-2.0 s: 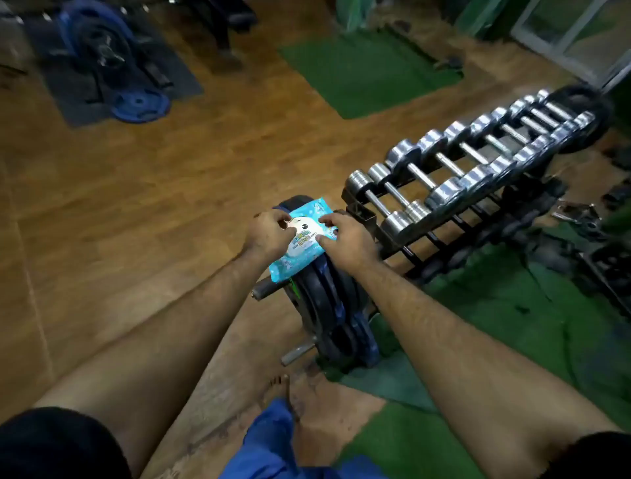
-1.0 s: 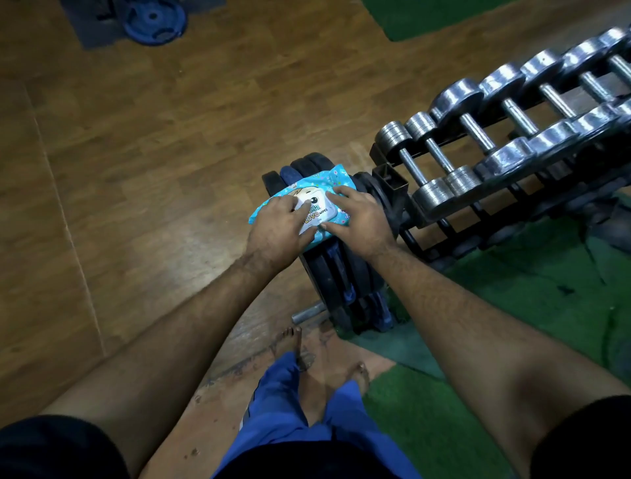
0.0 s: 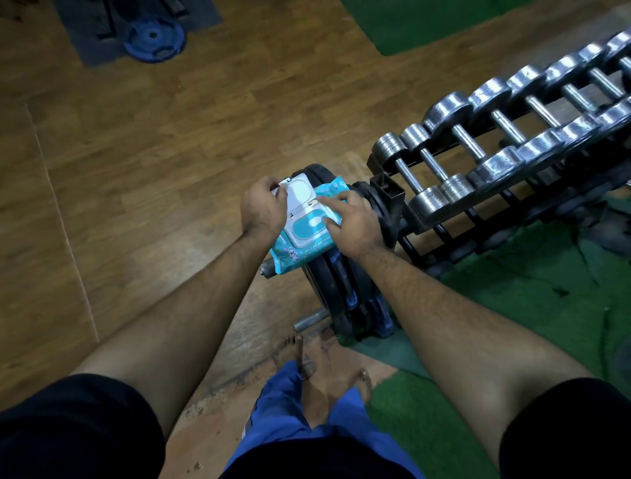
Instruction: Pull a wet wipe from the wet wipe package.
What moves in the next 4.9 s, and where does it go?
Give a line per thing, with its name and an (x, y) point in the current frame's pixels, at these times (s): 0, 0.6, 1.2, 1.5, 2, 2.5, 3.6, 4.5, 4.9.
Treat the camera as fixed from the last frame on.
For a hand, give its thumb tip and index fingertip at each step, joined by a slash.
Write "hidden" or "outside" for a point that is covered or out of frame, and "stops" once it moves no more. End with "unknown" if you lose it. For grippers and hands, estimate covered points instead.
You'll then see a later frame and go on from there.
white wet wipe: hidden hidden hidden hidden hidden hidden (303, 196) (414, 271) (465, 265)
left hand: (283, 185)/(280, 188) (313, 223)/(314, 223) (313, 219)/(308, 228) (307, 216)/(305, 222) (307, 216)/(308, 222) (312, 214)/(310, 218) (284, 177)/(287, 180) (408, 249)/(405, 249) (449, 263)/(452, 250)
right hand: (327, 219)/(320, 200) (328, 219)/(321, 196) (329, 220)/(323, 199) (328, 220)/(323, 199) (328, 219)/(323, 199) (328, 219)/(323, 199) (328, 219)/(326, 198) (421, 265)/(416, 253) (470, 261)/(477, 248)

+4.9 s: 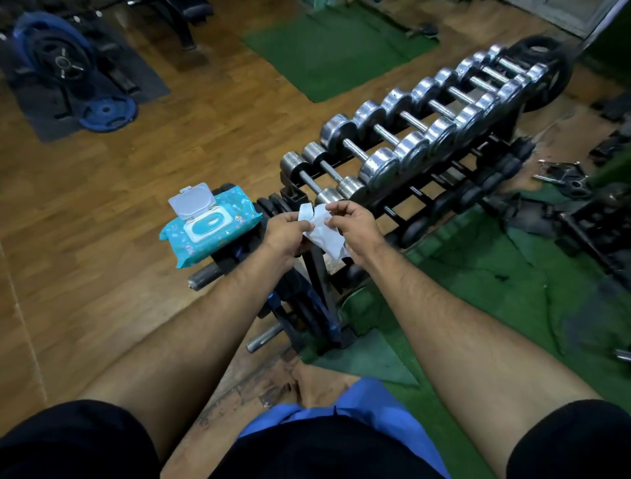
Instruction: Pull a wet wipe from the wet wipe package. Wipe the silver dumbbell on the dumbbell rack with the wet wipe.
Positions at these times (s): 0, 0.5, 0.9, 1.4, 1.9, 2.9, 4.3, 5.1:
white wet wipe: (323, 230) (372, 204) (380, 188) (360, 183) (346, 157) (328, 175) hidden (312, 190)
left hand: (311, 231)/(314, 221) (367, 208)/(366, 201) (370, 196)/(374, 184) (355, 175)/(354, 175) (346, 169)/(345, 167) (318, 173)/(309, 170) (331, 185)/(317, 193) (331, 184)/(314, 195)
right hand: (326, 226)/(325, 214) (381, 197)/(376, 183) (389, 183)/(384, 179) (360, 178)/(357, 178) (344, 153)/(341, 154) (333, 175)/(327, 174) (323, 187)/(314, 192) (326, 182)/(313, 187)

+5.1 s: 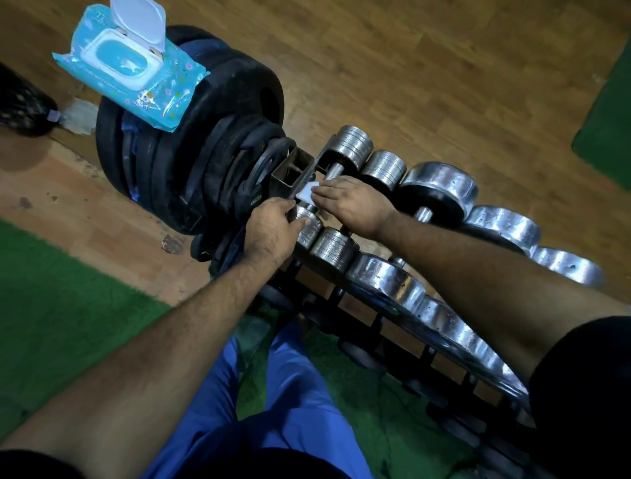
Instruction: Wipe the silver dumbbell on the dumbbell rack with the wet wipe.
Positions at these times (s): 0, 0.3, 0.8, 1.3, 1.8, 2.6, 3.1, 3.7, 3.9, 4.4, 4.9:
white wet wipe: (309, 193) (304, 201) (310, 189) (317, 178) (336, 177) (336, 177) (329, 182) (317, 182) (314, 182) (317, 180) (321, 178)
left hand: (311, 216)/(291, 198) (311, 217)/(293, 199) (308, 214)/(289, 196) (305, 217)/(307, 204) (304, 216)/(310, 206) (304, 216)/(299, 192) (308, 230)/(290, 203) (307, 230)/(286, 202) (307, 229)/(286, 201) (311, 232)/(290, 203) (306, 228)/(289, 204)
right hand: (334, 208)/(313, 192) (326, 208)/(311, 195) (334, 191)/(319, 176) (333, 198)/(319, 179) (342, 177)/(342, 170) (334, 173)/(338, 176) (332, 179)/(331, 177) (316, 204)/(308, 202) (329, 179)/(317, 175) (312, 209)/(301, 209) (339, 194)/(319, 179)

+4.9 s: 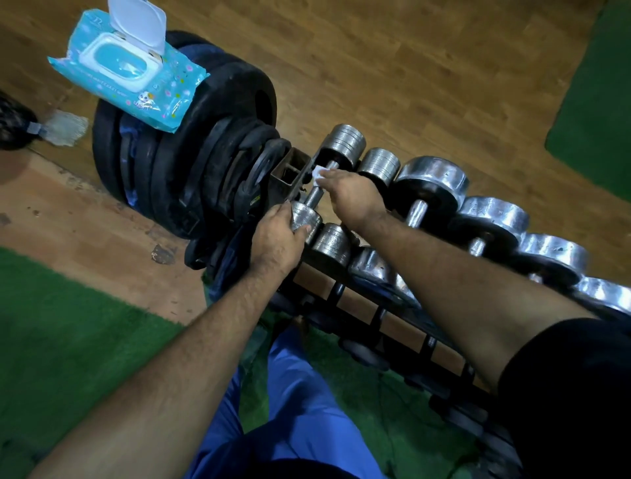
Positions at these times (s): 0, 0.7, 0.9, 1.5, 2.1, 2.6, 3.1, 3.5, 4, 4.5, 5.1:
white wet wipe: (319, 175) (322, 198) (321, 197) (321, 185) (328, 186) (354, 195) (354, 194) (354, 194) (354, 194) (353, 194) (359, 205)
left hand: (308, 223)/(289, 201) (307, 224)/(293, 199) (307, 224)/(291, 197) (306, 223)/(290, 195) (307, 224)/(292, 196) (308, 230)/(301, 216) (349, 251)/(334, 230) (347, 245)/(335, 231) (357, 245)/(350, 231) (346, 243)/(347, 222) (344, 243)/(346, 222)
right hand: (338, 190)/(318, 176) (327, 197)/(321, 194) (328, 194)/(324, 194) (329, 183)/(317, 180) (340, 187)/(331, 183) (368, 198)/(353, 196) (356, 224)/(343, 227) (355, 225)/(345, 230) (370, 202)/(361, 198) (369, 208)/(360, 206) (376, 198)/(374, 184)

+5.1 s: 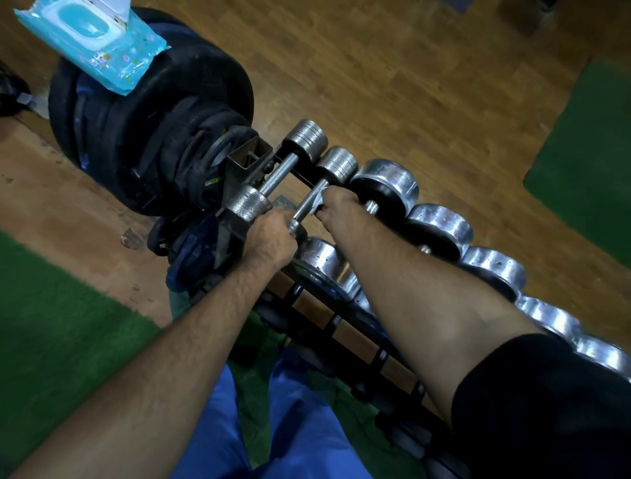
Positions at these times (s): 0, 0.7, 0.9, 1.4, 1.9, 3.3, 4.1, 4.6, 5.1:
white wet wipe: (317, 201) (308, 214) (309, 212) (306, 209) (303, 206) (303, 195) (296, 200) (312, 183) (321, 198)
left hand: (289, 232)/(295, 212) (292, 234)/(281, 209) stops
right hand: (332, 196)/(334, 184) (320, 217)/(306, 215) (323, 214)/(314, 209) (303, 221)/(306, 224) (296, 205)/(312, 211) (322, 201)/(310, 204) (318, 207)/(296, 196) (334, 187)/(312, 177) (296, 213)/(280, 208)

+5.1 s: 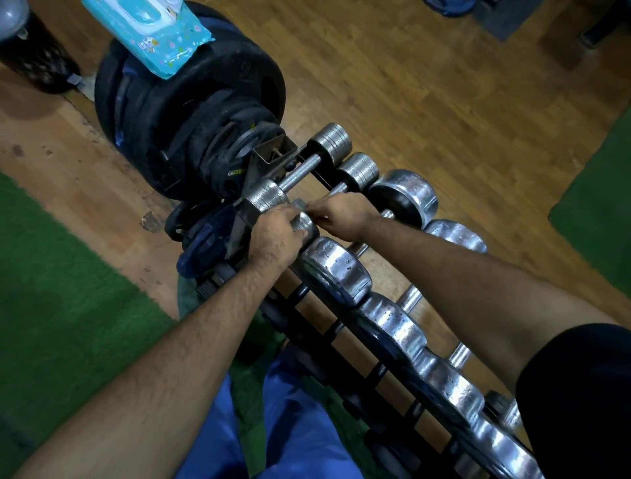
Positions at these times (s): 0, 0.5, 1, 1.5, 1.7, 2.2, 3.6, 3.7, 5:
white wet wipe: (339, 200) (347, 217) (365, 238) (361, 235) (352, 236) (358, 234) (396, 218) (397, 218) (365, 252)
left hand: (306, 228)/(296, 205) (301, 241)/(298, 226) (331, 276)/(322, 254) (345, 274)/(333, 270) (346, 272)/(334, 269) (358, 266)/(345, 242) stops
right hand: (312, 212)/(297, 205) (357, 215)/(348, 213) (377, 239)/(367, 234) (360, 262)/(344, 246) (372, 250)/(355, 235) (365, 251)/(348, 242) (371, 258)/(373, 245) (382, 221)/(373, 236) (362, 255)/(357, 252)

